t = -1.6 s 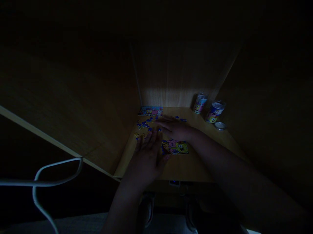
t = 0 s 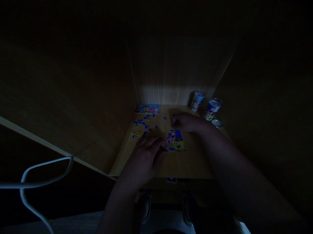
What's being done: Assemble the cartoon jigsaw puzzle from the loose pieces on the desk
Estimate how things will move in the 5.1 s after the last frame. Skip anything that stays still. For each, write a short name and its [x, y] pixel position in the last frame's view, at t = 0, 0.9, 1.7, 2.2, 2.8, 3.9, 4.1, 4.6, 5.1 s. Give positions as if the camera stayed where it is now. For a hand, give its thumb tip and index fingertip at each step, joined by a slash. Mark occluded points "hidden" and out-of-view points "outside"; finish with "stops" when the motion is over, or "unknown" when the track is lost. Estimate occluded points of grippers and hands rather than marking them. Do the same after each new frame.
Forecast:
pink and white jigsaw piece: [173, 125] [171, 126] [167, 127] [168, 129] [167, 137] [164, 141] stops
left hand: [163, 153]/[168, 142] [164, 151]/[165, 143] [162, 151]/[166, 152] stops
right hand: [174, 128]/[173, 128] [173, 128]/[171, 126] [166, 127]/[168, 126] [169, 132]/[166, 128] [167, 137]/[166, 136] [166, 145]/[166, 144] [166, 144]/[165, 144] [167, 142]/[163, 139] [164, 136]/[160, 132]

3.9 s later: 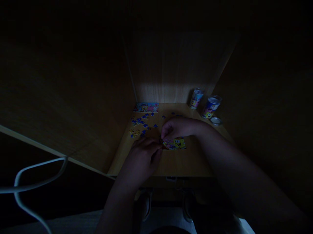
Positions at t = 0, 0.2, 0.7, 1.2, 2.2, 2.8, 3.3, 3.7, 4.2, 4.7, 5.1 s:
left hand: [160, 151]/[165, 151] [160, 151]/[165, 151] [160, 151]/[164, 152] [160, 151]/[164, 152] [160, 151]/[165, 150] [160, 150]/[166, 150] [160, 151]/[165, 151] [160, 150]/[164, 149] [165, 154]/[167, 141] [163, 152]/[166, 141] [164, 153]/[168, 144]
right hand: [165, 143]/[165, 143] [165, 143]/[164, 143] [165, 141]/[162, 138] [162, 135]/[158, 131] [165, 144]/[164, 139] [165, 146]/[165, 142] [165, 144]/[164, 141] [166, 131]/[165, 130] [166, 131]/[166, 132] [184, 112]/[183, 112] [181, 113]/[180, 113]

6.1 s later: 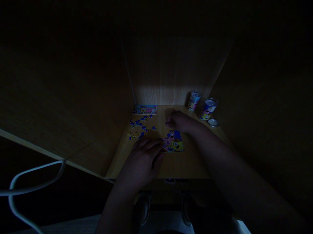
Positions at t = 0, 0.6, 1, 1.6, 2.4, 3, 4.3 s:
blue and pink jigsaw piece: [167, 124] [164, 130] [165, 135] stops
right hand: [167, 125]/[167, 125] [165, 129]/[163, 130] [165, 135]/[164, 136] [165, 138]/[164, 137] [166, 136]/[165, 136] [167, 137]/[164, 137] [179, 119]/[180, 117]

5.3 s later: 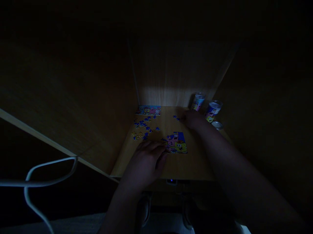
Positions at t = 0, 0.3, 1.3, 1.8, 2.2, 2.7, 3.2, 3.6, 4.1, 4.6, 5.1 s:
blue jigsaw piece: [175, 117] [175, 117] [175, 117] [175, 117] [175, 117] [171, 122] [170, 122] [170, 123] [172, 125] stops
right hand: [181, 120]/[182, 119] [182, 118]/[182, 119] [179, 117]/[175, 117] [184, 121]/[182, 121] [181, 123]/[182, 124] [173, 123]/[172, 122] [170, 123]/[167, 123] [169, 124]/[166, 125] [171, 121]/[169, 122] [175, 123]/[170, 125] [175, 123]/[172, 124]

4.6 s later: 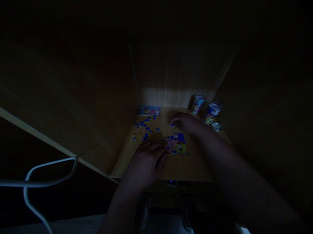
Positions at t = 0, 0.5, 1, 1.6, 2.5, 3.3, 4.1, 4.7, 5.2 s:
blue jigsaw piece: [172, 125] [172, 126] [171, 128] [168, 132] [166, 121] [166, 121] [166, 121] [167, 120] [172, 125]
blue jigsaw piece: hidden hidden hidden hidden [180, 123] [171, 133] stops
right hand: [175, 124]/[170, 126] [175, 124]/[172, 125] [171, 130]/[171, 128] [170, 133]/[167, 134] [186, 118]/[185, 119] [171, 134]/[170, 132] [172, 128]/[169, 128] [170, 123]/[166, 121] [174, 125]/[170, 125]

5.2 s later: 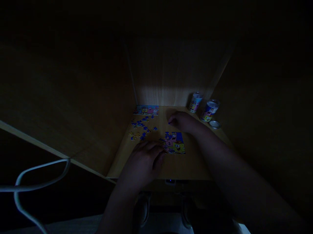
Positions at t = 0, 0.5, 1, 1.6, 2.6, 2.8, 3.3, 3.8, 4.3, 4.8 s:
blue jigsaw piece: [169, 124] [169, 124] [165, 127] [164, 133] stops
right hand: [171, 123]/[168, 124] [170, 125]/[169, 125] [165, 128]/[164, 128] [165, 131]/[163, 132] [166, 133]/[165, 133] [166, 132]/[164, 134] [165, 133]/[164, 134] [166, 131]/[163, 134] [166, 134]/[165, 134] [165, 136]/[164, 135]

